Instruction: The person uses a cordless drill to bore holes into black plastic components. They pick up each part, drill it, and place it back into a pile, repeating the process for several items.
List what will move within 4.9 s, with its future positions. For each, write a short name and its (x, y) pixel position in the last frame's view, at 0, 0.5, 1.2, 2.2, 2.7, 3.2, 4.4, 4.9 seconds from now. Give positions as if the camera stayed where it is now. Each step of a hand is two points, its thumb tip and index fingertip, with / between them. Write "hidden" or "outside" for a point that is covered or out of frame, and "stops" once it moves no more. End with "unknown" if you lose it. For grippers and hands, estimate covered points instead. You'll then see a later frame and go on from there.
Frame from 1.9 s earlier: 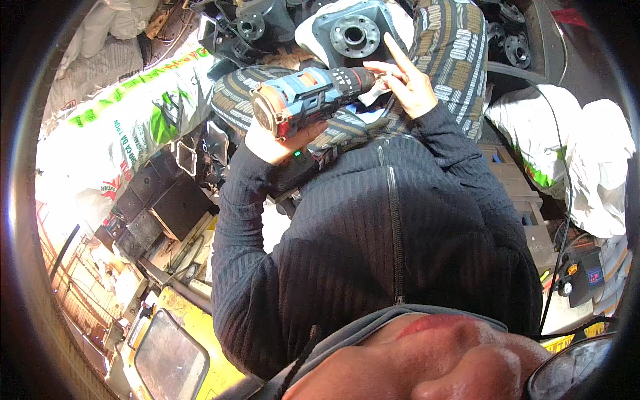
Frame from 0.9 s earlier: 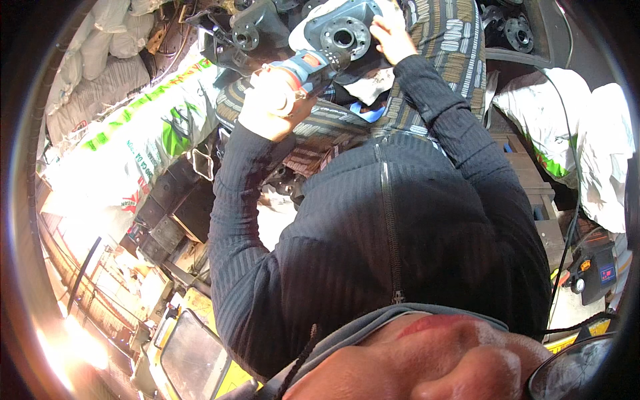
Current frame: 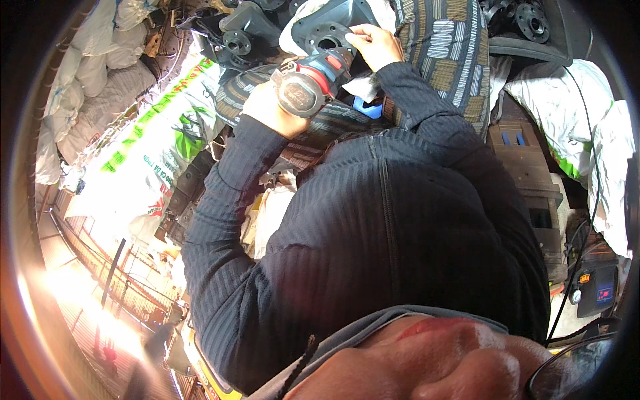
blue and red cordless drill: (312, 82) (307, 65) (337, 139) stops
black plastic horn with round flange: (329, 36) (325, 33) (347, 0) outside outside (327, 43) stops
handful of small silver screws: hidden hidden hidden hidden hidden hidden (271, 150) (351, 91)
left hand: (314, 101)/(304, 82) (312, 105)/(303, 79) (319, 193)/(320, 196) (377, 135)/(368, 138) (372, 135)/(368, 136) (369, 140)/(366, 140) (275, 169)/(276, 151) (351, 99)/(347, 88)
right hand: (348, 37)/(353, 30) (342, 28)/(346, 19) outside outside outside outside (252, 135)/(256, 151) (335, 56)/(320, 67)

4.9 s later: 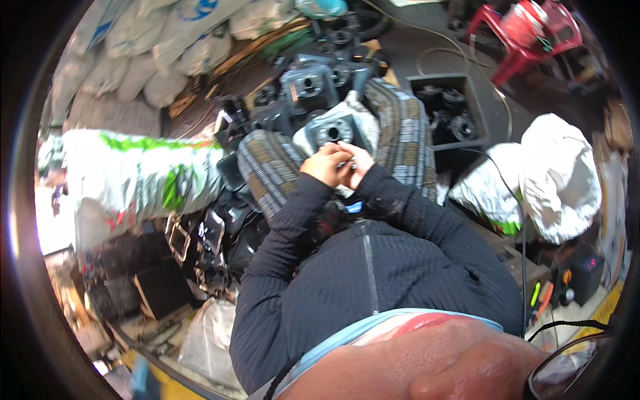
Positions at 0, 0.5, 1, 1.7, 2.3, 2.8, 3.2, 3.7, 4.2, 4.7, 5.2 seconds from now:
handful of small silver screws: (347, 165) (355, 161) (361, 158) (361, 156) (358, 158) (358, 151) (361, 151) (362, 150) (356, 165) (368, 158) hidden
left hand: (349, 166)/(348, 157) (360, 164)/(360, 155) (334, 125)/(332, 121) (335, 127)/(333, 123) (329, 126)/(325, 127) (336, 129)/(336, 126) (341, 120)/(341, 123) (342, 126)/(340, 121) (351, 157)/(353, 151) (326, 150)/(325, 144) (319, 162)/(313, 153)
right hand: (341, 143)/(329, 147) (354, 138)/(340, 142) (362, 141)/(350, 144) (362, 139)/(351, 142) (359, 137)/(349, 142) (360, 132)/(350, 135) (362, 135)/(352, 137) (365, 134)/(348, 133) (354, 144)/(341, 147) (366, 140)/(354, 141) (364, 135)/(357, 134)

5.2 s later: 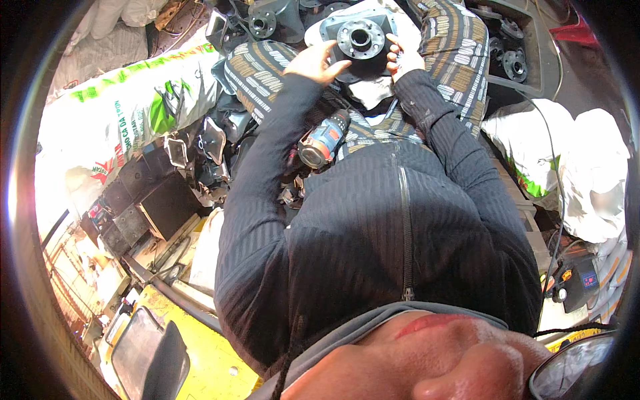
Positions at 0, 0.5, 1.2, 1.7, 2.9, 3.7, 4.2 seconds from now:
blue and red cordless drill: (323, 140) (316, 121) (302, 65) (311, 61) (308, 59) (321, 24) (328, 23)
left hand: (337, 66)/(330, 54) (312, 141)/(305, 114) (296, 95)/(299, 64) (308, 88)/(305, 69) (312, 83)/(307, 64) (317, 52)/(315, 35) (321, 43)/(320, 33)
right hand: (398, 39)/(388, 37) (385, 28)/(379, 33) (371, 39)/(370, 46) (369, 39)/(369, 47) (364, 41)/(369, 46) (361, 33)/(363, 29) (362, 46)/(364, 51)

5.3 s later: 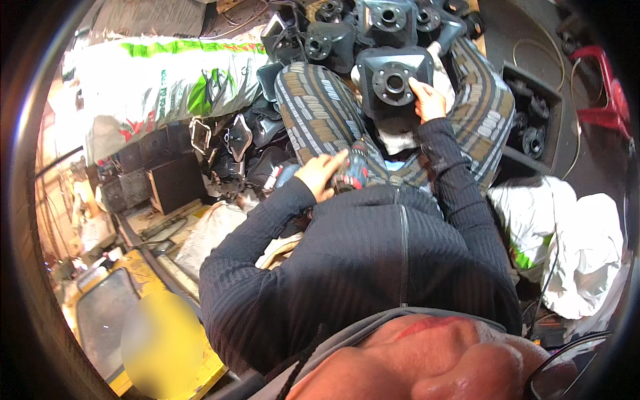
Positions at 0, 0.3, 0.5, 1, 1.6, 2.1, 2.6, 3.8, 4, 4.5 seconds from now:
blue and red cordless drill: (345, 173) (335, 182) stops
black plastic horn with round flange: (394, 83) (368, 61) (349, 50) (303, 41) (264, 65) (264, 65) (264, 65) hidden hidden hidden
handful of small silver screws: hidden hidden hidden hidden hidden hidden (457, 125) (465, 140) (450, 135) hidden
black square plastic horn: hidden hidden hidden hidden hidden hidden hidden (298, 109) (237, 96) (405, 82)
left hand: (330, 192)/(345, 156) (188, 260)/(170, 243) (159, 290)/(146, 270) (162, 159)/(158, 141) (274, 68)/(281, 69) (278, 90)/(275, 94) (280, 96)/(277, 98) (291, 111)/(285, 119) (234, 111)/(228, 110) (399, 122)/(421, 105)
right hand: (411, 82)/(410, 86) (401, 51)/(404, 58) (383, 36)/(388, 42) (335, 20)/(346, 26) (343, 30)/(335, 39) (485, 113)/(477, 104) (449, 108)/(444, 91) (465, 118)/(450, 109) (457, 117)/(443, 109) (535, 124)/(534, 123)

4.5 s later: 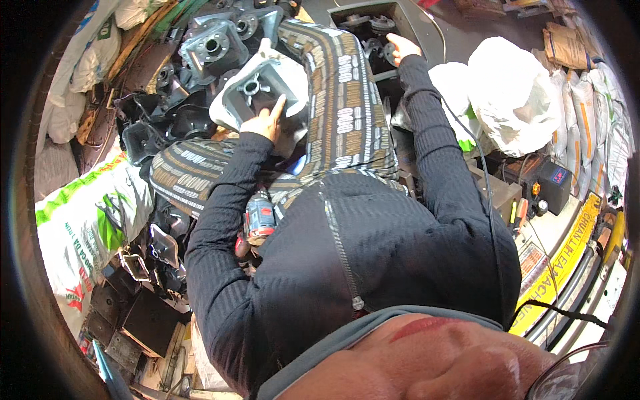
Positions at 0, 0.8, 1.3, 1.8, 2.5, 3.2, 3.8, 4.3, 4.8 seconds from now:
blue and red cordless drill: (259, 217) (259, 217) (259, 217) (259, 217) (220, 195) (229, 182) (226, 190) (210, 172) (205, 126)
handful of small silver screws: hidden hidden hidden hidden (303, 103) (301, 111) (299, 132) hidden hidden
black square plastic horn: (256, 90) (263, 101) (267, 102) (261, 102) stops
round black perforated flange: (391, 53) (288, 66) (265, 99) (258, 98) stops
left hand: (274, 127)/(282, 98) (232, 105)/(234, 94) (254, 96)/(247, 89) (225, 120)/(219, 106) (240, 213)/(236, 197) (254, 203)/(243, 179) (250, 210)/(241, 190) (238, 186)/(223, 163) (221, 145)/(206, 122)
right hand: (388, 39)/(387, 39) (324, 68)/(309, 59) (276, 91)/(283, 61) (297, 77)/(292, 80) (301, 85)/(279, 86) (294, 93)/(274, 99) (279, 123)/(272, 126) (287, 99)/(280, 101) (269, 96)/(274, 99)

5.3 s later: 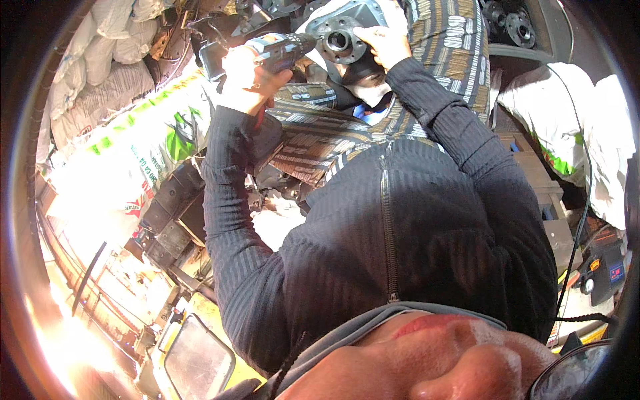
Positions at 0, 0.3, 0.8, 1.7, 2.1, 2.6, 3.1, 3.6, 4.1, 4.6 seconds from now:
blue and red cordless drill: (270, 55) (267, 54) (276, 46) (281, 49) (303, 107) (303, 104) (286, 114) (299, 120) (292, 89) (301, 82)
handful of small silver screws: hidden hidden hidden hidden (393, 61) (383, 72) (380, 85) (369, 89) hidden hidden
left hand: (289, 74)/(275, 50) (285, 73)/(273, 42) (291, 70)/(280, 45) (299, 64)/(292, 38) (327, 135)/(318, 106) (326, 129)/(314, 98) (311, 138)/(298, 108) (308, 147)/(293, 110) (301, 112)/(292, 97) (300, 104)/(296, 82)
right hand: (356, 34)/(359, 38) (353, 34)/(356, 37) (358, 38)/(367, 40) (361, 34)/(368, 35) (394, 39)/(372, 39) (369, 52)/(355, 56) (366, 60)/(355, 71) (353, 67)/(347, 73) (359, 64)/(353, 69) (372, 40)/(367, 41)

